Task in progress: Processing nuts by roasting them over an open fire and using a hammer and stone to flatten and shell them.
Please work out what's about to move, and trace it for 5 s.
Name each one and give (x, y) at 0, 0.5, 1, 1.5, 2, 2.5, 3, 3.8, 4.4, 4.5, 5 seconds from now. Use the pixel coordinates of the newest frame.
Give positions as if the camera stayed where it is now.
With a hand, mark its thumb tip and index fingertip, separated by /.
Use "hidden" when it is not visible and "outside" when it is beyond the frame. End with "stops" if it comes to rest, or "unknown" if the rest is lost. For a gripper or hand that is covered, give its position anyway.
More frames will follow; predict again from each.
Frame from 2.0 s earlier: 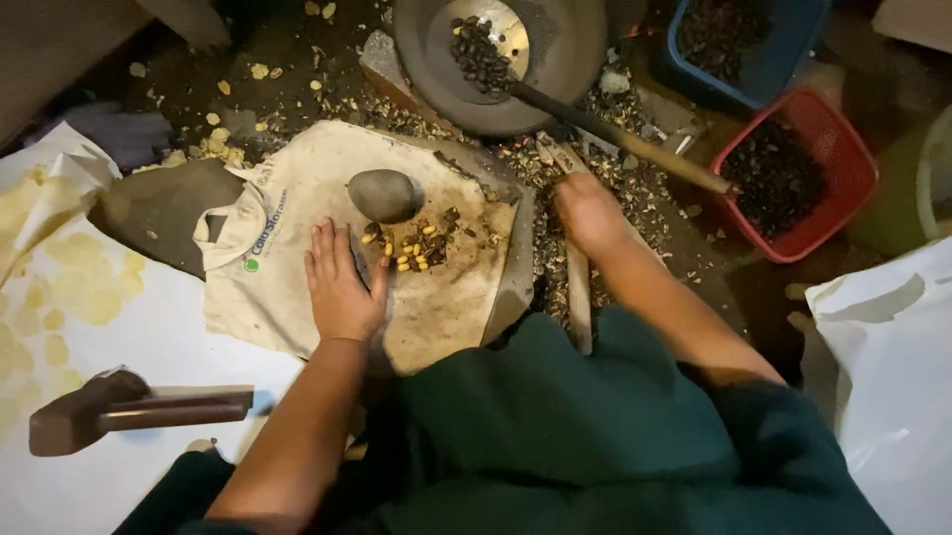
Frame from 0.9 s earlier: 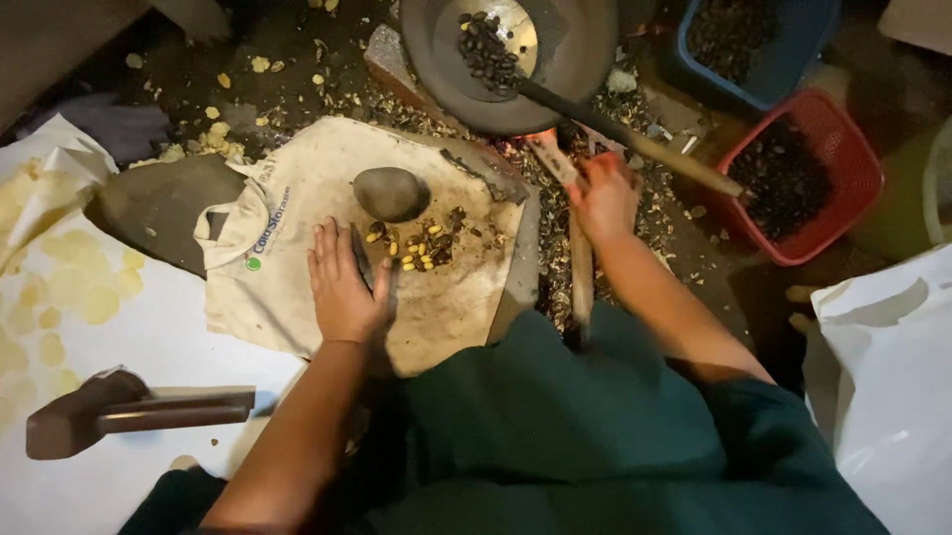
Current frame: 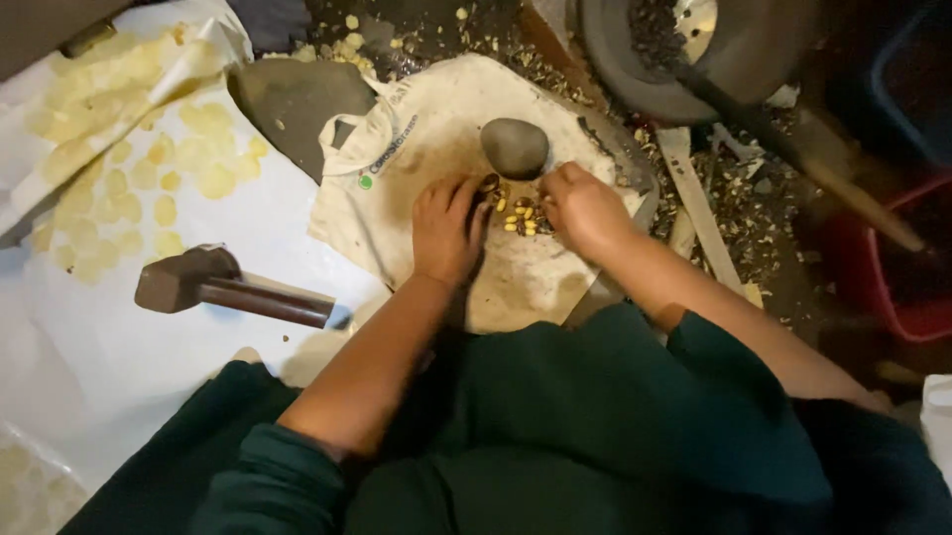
hammer with square head and dark handle: (223, 290) (223, 290) (223, 290) (223, 290) (223, 290) (223, 290) (223, 290) (223, 290) (243, 265) (270, 260) (188, 192)
handful of shelled yellow kernels: (519, 217) (519, 217) (537, 215) (520, 219) (511, 213) (484, 224) (452, 203) (279, 114) hidden hidden hidden
left hand: (482, 204)/(475, 176) (469, 186)/(469, 179) (462, 184)/(466, 185) (499, 212)/(501, 200) (504, 225)/(507, 202) (472, 202)/(493, 210) (443, 177)/(462, 181) (262, 70)/(304, 66) (174, 245)/(174, 231) (183, 241)/(177, 225) (163, 250)/(159, 237)
right hand: (554, 206)/(545, 186) (540, 215)/(540, 194) (546, 232)/(543, 214) (531, 233)/(541, 218) (519, 211)/(514, 194) (522, 206)/(518, 191) (517, 237)/(502, 216) (498, 184)/(504, 154) (259, 286)/(270, 250) (284, 272)/(295, 235) (217, 206)/(234, 194)

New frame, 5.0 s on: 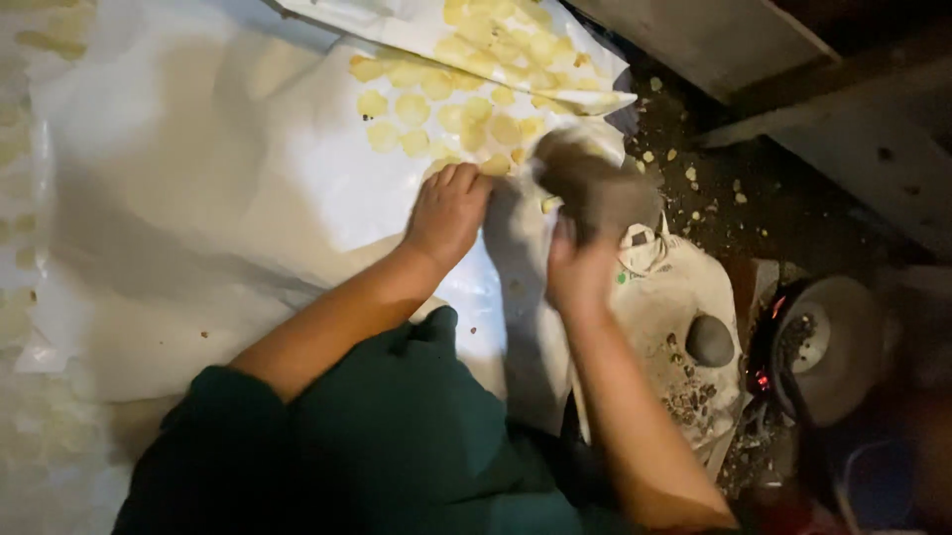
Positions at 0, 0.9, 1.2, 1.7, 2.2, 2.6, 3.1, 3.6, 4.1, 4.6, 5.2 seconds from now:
hammer with square head and dark handle: (592, 208) (614, 177) (528, 234) (509, 221) (506, 218) (506, 218) (506, 218) (520, 204) (536, 198) (497, 203) (518, 172)
left hand: (480, 195)/(486, 184) (489, 212)/(479, 201) (443, 224)/(440, 205) (432, 223)/(429, 212) unknown
right hand: (559, 213)/(571, 215) (578, 205)/(593, 194) (516, 237)/(547, 214) (521, 228)/(540, 216) (557, 328)/(575, 319) (574, 303)/(586, 295) (481, 237)/(490, 220) (508, 219)/(532, 205) (527, 215)/(546, 215) (486, 227)/(517, 217) (504, 203)/(522, 205)

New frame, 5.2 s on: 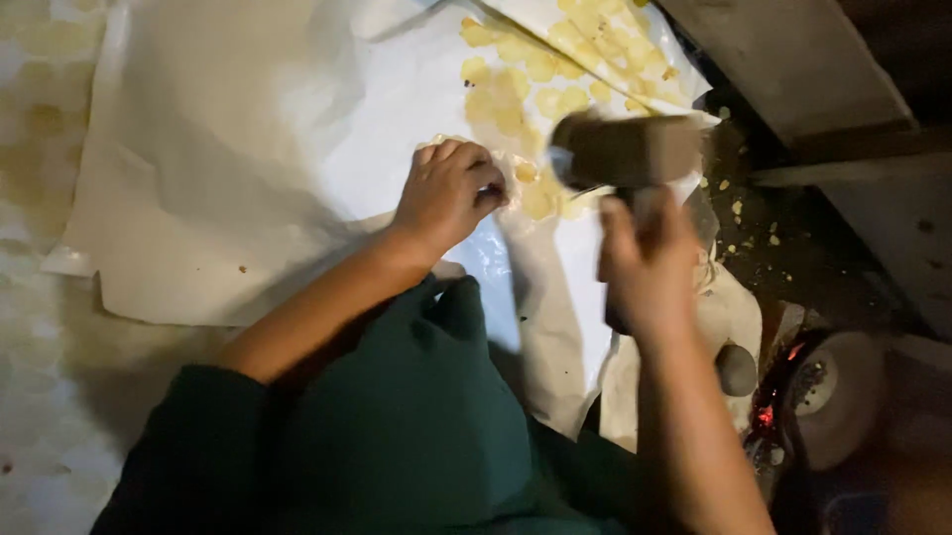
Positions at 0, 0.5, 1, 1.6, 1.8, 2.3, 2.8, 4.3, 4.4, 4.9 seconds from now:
hammer with square head and dark handle: (628, 181) (525, 213) (522, 199) (575, 168) (742, 87) (543, 142) (607, 121) (481, 141) (486, 155) (489, 152)
left hand: (501, 201)/(496, 188) (477, 151)/(464, 140) (450, 160)/(452, 143) (480, 152)/(477, 143) (493, 155)/(486, 147) (450, 165)/(449, 149) (474, 182)/(462, 174) (423, 147)/(424, 133) (414, 145)/(416, 132) (408, 135)/(423, 115)
right hand: (606, 208)/(618, 213) (512, 232)/(546, 207) (521, 211)/(552, 185) (562, 182)/(580, 186) (672, 122)/(671, 127) (522, 166)/(549, 163) (581, 149)/(599, 155) (496, 159)/(522, 143) (484, 172)/(513, 160) (494, 175)/(520, 161)

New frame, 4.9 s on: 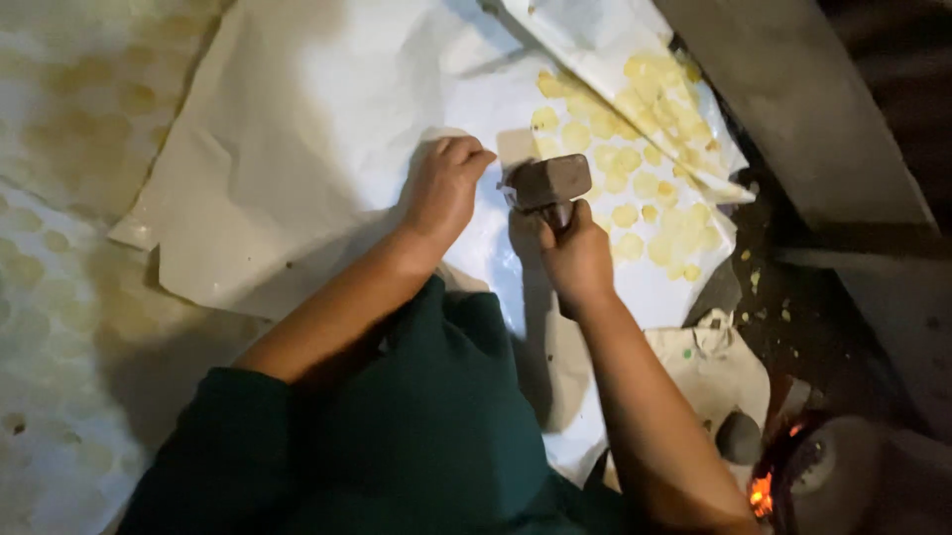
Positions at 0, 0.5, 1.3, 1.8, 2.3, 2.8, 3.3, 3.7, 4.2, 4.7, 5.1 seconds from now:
hammer with square head and dark handle: (552, 199) (627, 111) (588, 159) (546, 160) (610, 337) (656, 312) (657, 322) stops
handful of roasted nuts: hidden hidden hidden hidden hidden hidden hidden (838, 489) (827, 461) (826, 498) (705, 487)
left hand: (477, 171)/(494, 155) (498, 152)/(501, 103) (473, 180)/(475, 128) (442, 177)/(449, 136) (473, 172)/(480, 130) (584, 199)/(590, 130) (710, 346)/(784, 304) (682, 452)/(683, 437) (677, 511)/(672, 502) (750, 446)/(739, 456) (675, 458)/(676, 456)
right hand: (547, 219)/(573, 209) (590, 151)/(602, 149) (553, 187)/(571, 175) (520, 189)/(549, 187) (583, 339)/(609, 336) (628, 320)/(656, 307) (691, 481)/(716, 456) outside (782, 442)/(804, 447) (772, 466)/(783, 452) (719, 443)/(736, 417)

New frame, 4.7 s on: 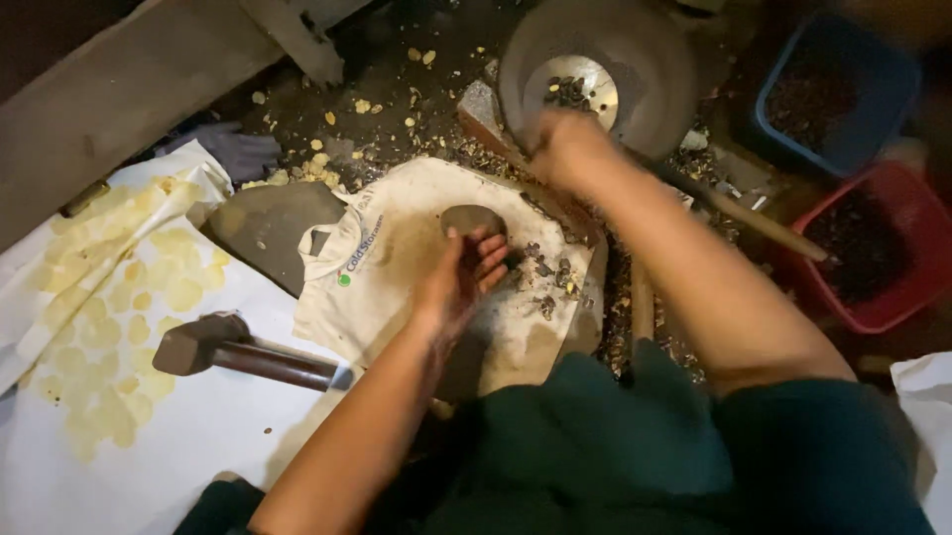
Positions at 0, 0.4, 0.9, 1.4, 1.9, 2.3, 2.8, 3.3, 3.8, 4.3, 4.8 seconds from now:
round grey stone: (472, 229) (460, 231) (527, 262) (509, 272) (505, 273) (502, 259) (467, 281) (478, 276) (465, 258) (448, 274) (458, 278)
handful of roasted nuts: (547, 149) (479, 305) (462, 295) (448, 290) (463, 292) (442, 287) (434, 294) (446, 291) (434, 288) (419, 284) hidden
left hand: (455, 233)/(489, 229) (478, 298)/(484, 291) (474, 300)/(478, 286) (466, 291)/(461, 275) (474, 293)/(468, 279) (454, 289)/(450, 279) (448, 298)/(436, 275) (453, 292)/(444, 278) (431, 293)/(428, 279) (425, 291)/(416, 276) (433, 288)/(420, 273)
right hand: (533, 173)/(527, 149) (465, 252)/(440, 223) (518, 280)/(527, 239) (500, 292)/(499, 252) (498, 294)/(497, 258) (497, 274)/(504, 237) (476, 296)/(464, 258) (474, 291)/(466, 254) (461, 273)/(464, 235) (452, 287)/(448, 249) (473, 299)/(459, 262)

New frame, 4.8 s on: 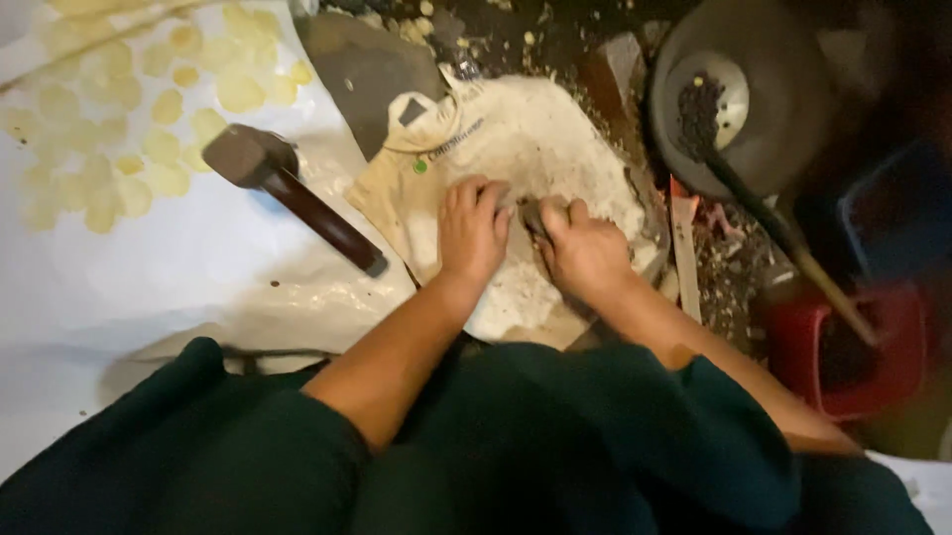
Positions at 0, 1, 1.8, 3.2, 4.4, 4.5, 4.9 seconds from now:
round grey stone: (537, 217) (530, 197) (576, 177) stops
handful of roasted nuts: hidden hidden (540, 237) (567, 237) (574, 253) (553, 255) (353, 78)
left hand: (509, 215)/(505, 194) (498, 224)/(505, 191) (499, 187)/(507, 194) (532, 226)/(538, 214) (549, 224)/(571, 235) (559, 231)/(576, 238) (367, 31)/(404, 35)
right hand: (546, 244)/(551, 202) (531, 219)/(538, 183) (555, 257)/(559, 236) (582, 239)/(576, 227) (601, 261)/(600, 235) (609, 251)/(610, 223) (531, 213)/(520, 183)

